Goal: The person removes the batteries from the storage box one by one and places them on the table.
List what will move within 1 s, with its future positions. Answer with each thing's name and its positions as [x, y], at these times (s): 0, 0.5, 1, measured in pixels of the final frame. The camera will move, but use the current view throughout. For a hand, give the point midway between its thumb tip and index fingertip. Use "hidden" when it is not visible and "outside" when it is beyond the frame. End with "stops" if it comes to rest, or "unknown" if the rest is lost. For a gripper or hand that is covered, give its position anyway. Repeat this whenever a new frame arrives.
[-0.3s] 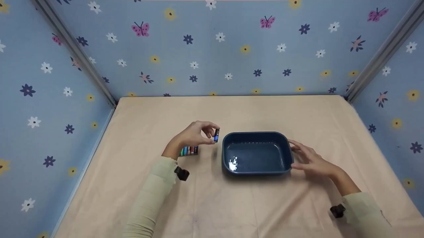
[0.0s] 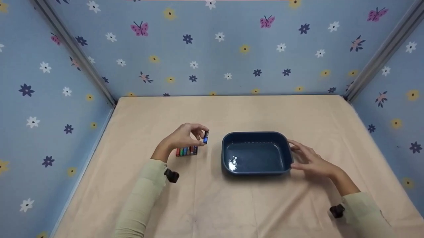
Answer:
black and blue battery: [206, 137] [190, 140] [180, 143]
left hand: [202, 135] [186, 138] [175, 141]

